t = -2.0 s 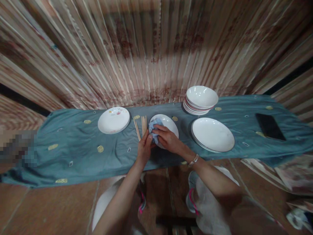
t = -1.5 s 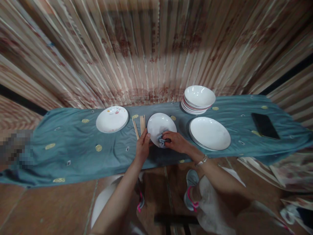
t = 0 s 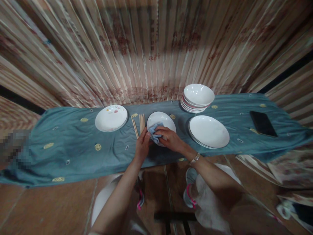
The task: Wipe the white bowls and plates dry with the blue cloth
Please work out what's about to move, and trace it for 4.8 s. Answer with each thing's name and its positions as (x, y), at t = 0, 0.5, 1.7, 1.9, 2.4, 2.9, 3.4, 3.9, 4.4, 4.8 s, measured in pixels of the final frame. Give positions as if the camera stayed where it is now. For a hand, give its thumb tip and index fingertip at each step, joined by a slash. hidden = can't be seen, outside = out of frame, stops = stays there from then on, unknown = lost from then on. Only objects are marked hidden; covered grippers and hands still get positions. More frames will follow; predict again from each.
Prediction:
blue cloth: (155, 133) (166, 137) (158, 117) (155, 118) (149, 126) (151, 134) (156, 143) (167, 143) (173, 132) (169, 122)
left hand: (151, 132)/(150, 127) (151, 131)/(150, 126) (153, 132)/(151, 126) (152, 132)/(151, 126) (153, 133)/(151, 127) (155, 138)/(152, 130) (148, 132)/(148, 128) (153, 135)/(148, 127) stops
right hand: (158, 139)/(153, 137) (168, 140)/(165, 140) (160, 122)/(158, 112) (157, 122)/(154, 113) (152, 130)/(146, 125) (154, 138)/(149, 136) (159, 148)/(155, 147) (171, 148)/(167, 150) (175, 136)/(171, 136) (173, 126)/(167, 125)

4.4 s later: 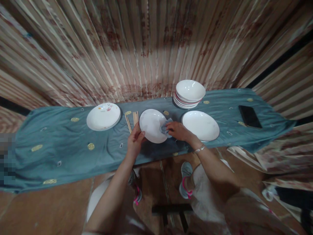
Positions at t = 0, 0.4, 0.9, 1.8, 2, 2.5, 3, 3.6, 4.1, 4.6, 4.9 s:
blue cloth: (166, 128) (163, 119) (158, 114) (145, 119) (143, 123) (144, 133) (152, 142) (164, 137) (162, 123) (150, 119) (143, 124)
right hand: (169, 132)/(164, 132) (167, 123)/(161, 122) (161, 117)/(155, 115) (147, 124)/(141, 123) (146, 128)/(141, 127) (145, 136)/(144, 133) (153, 148)/(152, 146) (165, 141)/(165, 142) (163, 127)/(161, 127) (152, 124)/(147, 118) (144, 129)/(139, 123)

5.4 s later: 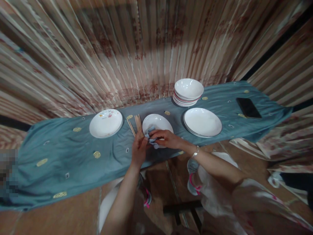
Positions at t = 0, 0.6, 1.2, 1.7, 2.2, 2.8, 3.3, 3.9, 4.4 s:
blue cloth: (153, 137) (165, 142) (168, 129) (162, 122) (156, 121) (147, 122) (146, 132) (156, 142) (167, 142)
right hand: (154, 143)/(150, 143) (167, 146)/(163, 148) (169, 134)/(167, 135) (164, 127)/(159, 125) (158, 125)/(154, 118) (150, 126)/(143, 119) (151, 135)/(142, 134) (162, 147)/(156, 150) (170, 146)/(167, 149)

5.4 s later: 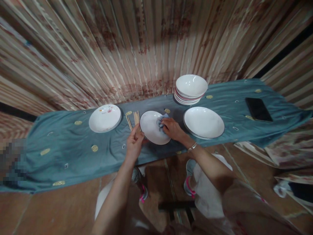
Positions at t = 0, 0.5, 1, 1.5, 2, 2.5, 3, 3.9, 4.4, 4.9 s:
white bowl: (155, 128) (155, 128) (156, 127) (157, 127) (157, 127) (157, 127) (157, 127) (157, 126) (160, 126) (163, 128)
blue cloth: (163, 122) (153, 120) (150, 131) (162, 133) (162, 129) (158, 122) (149, 128) (153, 140) (150, 129) (151, 118)
left hand: (145, 132)/(140, 123) (146, 130)/(140, 124) (147, 131)/(141, 124) (149, 131)/(143, 123) (148, 130)/(143, 122) (149, 131)/(143, 122) (149, 132)/(143, 123) (150, 131)/(143, 123) (151, 131)/(147, 122) (155, 133)/(149, 122)
right hand: (164, 127)/(159, 126) (155, 126)/(147, 123) (154, 137)/(148, 137) (164, 138)/(159, 139) (164, 131)/(159, 131) (159, 125)/(154, 124) (149, 131)/(144, 129) (152, 143)/(148, 137) (152, 133)/(145, 127) (154, 121)/(147, 113)

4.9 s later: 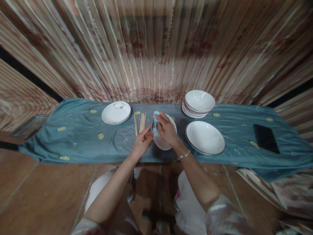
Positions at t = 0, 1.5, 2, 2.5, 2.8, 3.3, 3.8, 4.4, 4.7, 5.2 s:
white bowl: (164, 132) (159, 130) (162, 130) (163, 130) (163, 130) (166, 129) (165, 127) (157, 125) (159, 124) (157, 124)
blue cloth: (156, 121) (165, 143) (157, 140) (161, 138) (165, 140) (187, 115) (167, 116) (167, 114) (157, 116) (165, 114)
left hand: (156, 134)/(154, 124) (151, 131)/(147, 124) (153, 131)/(148, 127) (154, 135)/(150, 125) (158, 138)/(160, 137) (158, 129)/(157, 131) (152, 125)/(152, 125) (145, 123)/(145, 124) stops
right hand: (158, 124)/(153, 115) (166, 142)/(166, 143) (155, 144)/(153, 140) (162, 141)/(158, 140) (164, 141)/(159, 139) (191, 115)/(187, 109) (160, 128)/(155, 118) (160, 123)/(162, 109) (148, 129)/(148, 116) (161, 120)/(161, 109)

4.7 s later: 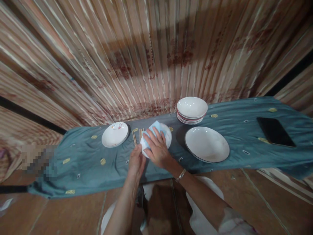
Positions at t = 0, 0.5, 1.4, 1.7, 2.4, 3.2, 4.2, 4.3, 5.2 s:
white bowl: (156, 140) (154, 141) (152, 146) stops
blue cloth: (152, 133) (160, 128) (160, 131) (161, 138) (139, 144) (161, 135) (158, 135) (159, 137) (154, 143)
left hand: (143, 144)/(143, 143) (142, 144)/(143, 143) (136, 147)/(141, 145) (140, 147)/(140, 141) (142, 150)/(140, 144) (141, 147)/(140, 140) (141, 147)/(140, 141) (141, 147)/(140, 141) (140, 144)/(138, 138)
right hand: (145, 148)/(143, 135) (158, 135)/(156, 124) (162, 132)/(158, 129) (161, 132)/(157, 129) (142, 150)/(134, 144) (163, 130)/(159, 128) (159, 131)/(155, 127) (161, 132)/(157, 127) (156, 153)/(152, 141)

